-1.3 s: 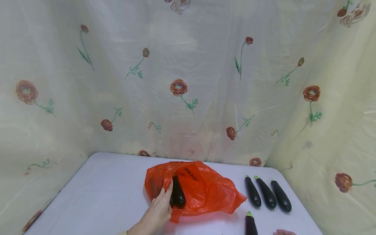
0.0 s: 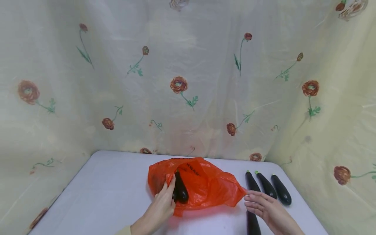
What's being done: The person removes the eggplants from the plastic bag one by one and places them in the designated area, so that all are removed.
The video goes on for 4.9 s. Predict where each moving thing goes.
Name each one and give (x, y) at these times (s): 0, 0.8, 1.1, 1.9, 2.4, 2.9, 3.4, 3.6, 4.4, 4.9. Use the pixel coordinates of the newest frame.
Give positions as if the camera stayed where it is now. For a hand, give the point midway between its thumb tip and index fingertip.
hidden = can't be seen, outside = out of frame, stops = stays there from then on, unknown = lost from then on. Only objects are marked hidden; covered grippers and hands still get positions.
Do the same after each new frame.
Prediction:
dark purple eggplant: (181, 189) (181, 189) (181, 189) (181, 189) (181, 189) (181, 189) (182, 189) (183, 189) (188, 191) (194, 193)
right hand: (249, 188) (206, 176) (198, 178) (187, 175) (185, 175) (184, 178) (186, 178) (187, 178) (193, 179) (198, 181)

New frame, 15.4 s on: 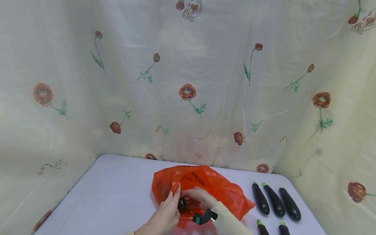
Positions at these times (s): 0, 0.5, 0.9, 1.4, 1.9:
dark purple eggplant: (182, 204) (183, 203) (185, 200) (188, 202) (191, 204)
right hand: (186, 190) (190, 190) (194, 190) (197, 193) (200, 195)

